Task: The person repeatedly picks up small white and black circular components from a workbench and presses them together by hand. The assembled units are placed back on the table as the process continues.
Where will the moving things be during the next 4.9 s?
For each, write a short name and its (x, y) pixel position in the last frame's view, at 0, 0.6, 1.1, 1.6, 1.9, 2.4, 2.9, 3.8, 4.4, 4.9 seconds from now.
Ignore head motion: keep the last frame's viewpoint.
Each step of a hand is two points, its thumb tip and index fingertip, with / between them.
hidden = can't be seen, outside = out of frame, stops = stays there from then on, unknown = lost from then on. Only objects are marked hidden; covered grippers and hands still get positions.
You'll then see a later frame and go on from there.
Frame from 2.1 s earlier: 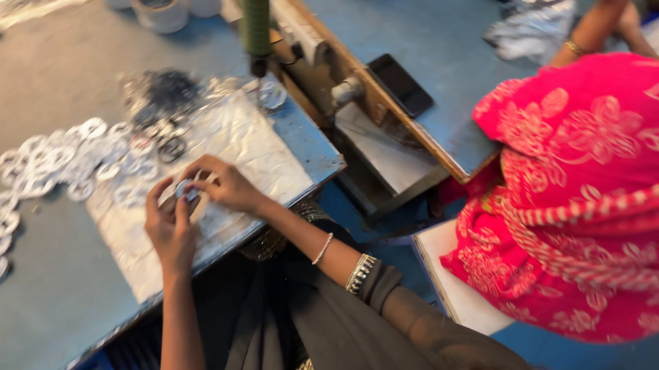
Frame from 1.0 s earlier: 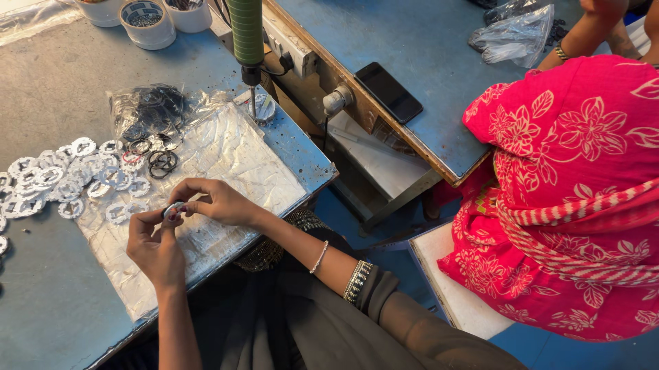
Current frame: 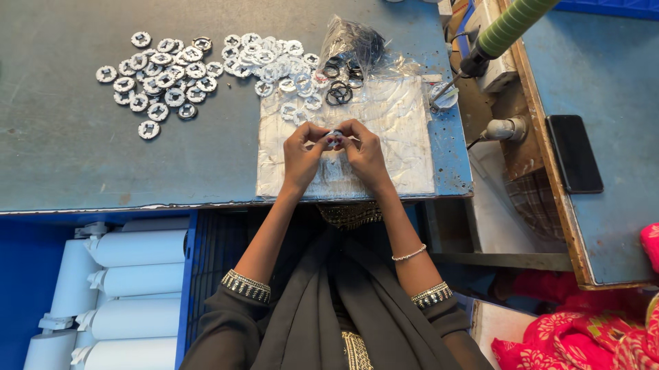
right hand: (340, 136)/(336, 133) (337, 136)/(336, 128) (339, 137)/(338, 132) (344, 129)/(344, 121) (343, 131)/(347, 125) (348, 131)/(345, 120) (340, 132)/(341, 118) (346, 134)/(338, 127) stops

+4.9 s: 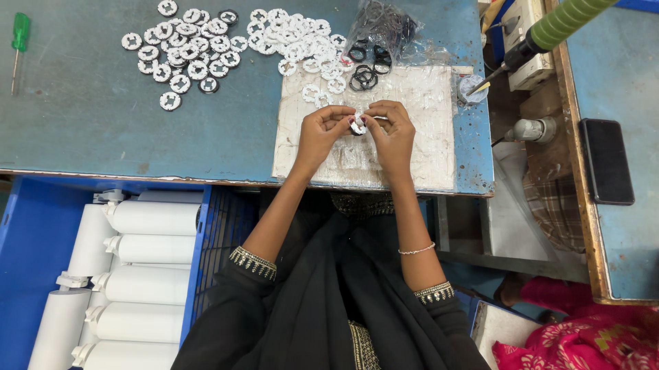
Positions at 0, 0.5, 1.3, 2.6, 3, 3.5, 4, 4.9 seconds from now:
white slotted plastic disc: (358, 121) (354, 117) (357, 119) (369, 105) (385, 101) (360, 111) stops
black plastic ring: (356, 126) (351, 120) (354, 120) (357, 110) (354, 110) (354, 111) (356, 112) (357, 115)
left hand: (351, 119)/(354, 111) (343, 113)/(347, 105) (347, 119)/(351, 106) (356, 125)/(358, 97) (356, 124)/(358, 95) (355, 127)/(355, 97) (355, 125)/(357, 95) (353, 121)/(358, 102)
right hand: (363, 117)/(365, 111) (352, 129)/(358, 107) (350, 128)/(367, 114) (370, 113)/(374, 102) (386, 108)/(390, 93) (357, 122)/(366, 101) (355, 122)/(365, 103) (352, 124)/(366, 111)

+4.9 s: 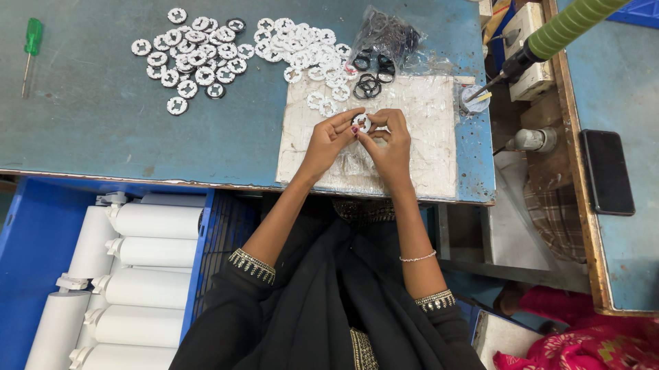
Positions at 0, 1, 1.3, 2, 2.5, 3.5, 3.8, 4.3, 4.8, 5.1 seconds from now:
white slotted plastic disc: (361, 123) (363, 127) (357, 127) (361, 130) (365, 130) (195, 58) hidden hidden hidden hidden
black plastic ring: (359, 123) (363, 125) (358, 124) (361, 128) (365, 126) (195, 58) hidden hidden hidden hidden
left hand: (355, 128)/(361, 110) (357, 129)/(360, 120) (351, 127)/(351, 124) (354, 132)/(351, 129) (359, 133)/(355, 130) (206, 50)/(201, 35) (242, 53)/(230, 37) (320, 14)/outside (252, 39)/(254, 43) (261, 38)/(260, 37)
right hand: (355, 132)/(368, 119) (369, 128)/(372, 122) (364, 130)/(367, 122) (363, 130)/(363, 124) (371, 129)/(374, 127) (369, 120)/(369, 119) (374, 122)/(372, 124) (371, 120)/(369, 121) (375, 117)/(373, 119) (364, 114)/(381, 82)

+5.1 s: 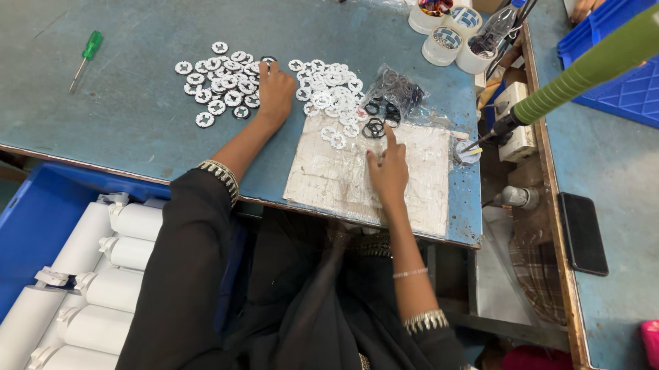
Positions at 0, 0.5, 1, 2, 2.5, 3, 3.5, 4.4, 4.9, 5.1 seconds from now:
white slotted plastic disc: hidden (342, 144) (345, 159) (356, 164) (392, 158) (375, 156) (380, 162) (365, 165) stops
black plastic ring: (372, 129) (370, 150) (374, 154) (363, 159) (357, 161) (359, 167) (361, 167) stops
black plastic ring: (376, 127) (379, 158) (394, 158) (375, 152) stops
black plastic ring: (377, 132) (381, 165) (406, 163) hidden hidden hidden hidden (396, 158) stops
left hand: (289, 77)/(289, 76) (343, 132)/(352, 126) (345, 143)/(361, 141) (340, 138)/(371, 150) (356, 155)/(365, 143) (349, 144)/(370, 143) (352, 145)/(376, 146) (357, 151)/(377, 148) (359, 154)/(378, 150) (363, 162)/(380, 149)
right hand: (369, 153)/(387, 128) (376, 157)/(379, 151) (396, 159)/(406, 154) (356, 175)/(360, 155) (390, 156)/(385, 151) (383, 161)/(384, 149) (387, 161)/(384, 151) (372, 165)/(372, 155) stops

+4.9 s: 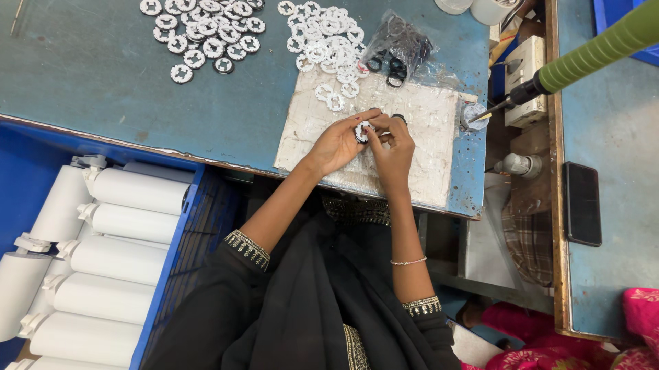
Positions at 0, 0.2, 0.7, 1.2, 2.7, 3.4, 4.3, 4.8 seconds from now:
left hand: (358, 117)/(379, 112) (361, 126)/(381, 111) (364, 127)/(370, 94) (372, 136)/(378, 114) (359, 126)/(374, 114) (362, 126)/(377, 115) (353, 126)/(364, 117) (355, 131)/(370, 124)

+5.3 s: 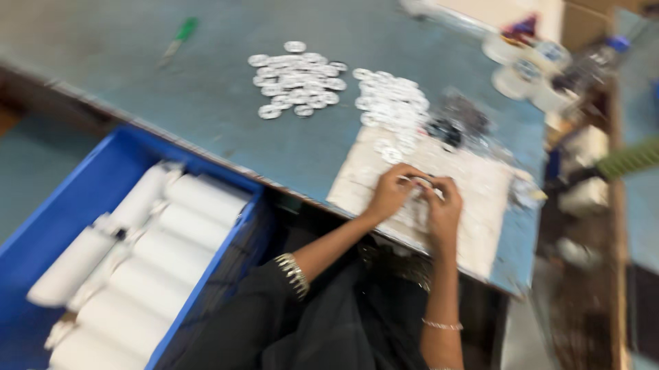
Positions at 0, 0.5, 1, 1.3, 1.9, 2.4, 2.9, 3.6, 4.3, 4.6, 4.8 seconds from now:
white slotted plastic disc: (422, 183) (425, 183) (408, 187) (412, 189) (410, 184) (414, 183) (413, 181) (411, 186) stops
black plastic ring: (423, 181) (425, 181) (409, 185) (413, 188) (412, 181) (415, 180) (414, 178) (413, 183) stops
left hand: (418, 182)/(424, 178) (420, 182)/(423, 177) (404, 183)/(406, 181) (409, 187)/(410, 184) (405, 184)/(402, 179) (409, 181)/(407, 179) (407, 181)/(408, 175) (407, 186)/(405, 182) (410, 181)/(410, 180) stops
right hand: (426, 190)/(428, 185) (428, 186)/(430, 184) (407, 188)/(408, 184) (411, 192)/(418, 192) (413, 191)/(416, 181) (416, 186)/(418, 185) (416, 188)/(417, 185) (416, 190)/(421, 192) (416, 189)/(419, 183) (414, 190)/(419, 192) (417, 190)/(421, 190)

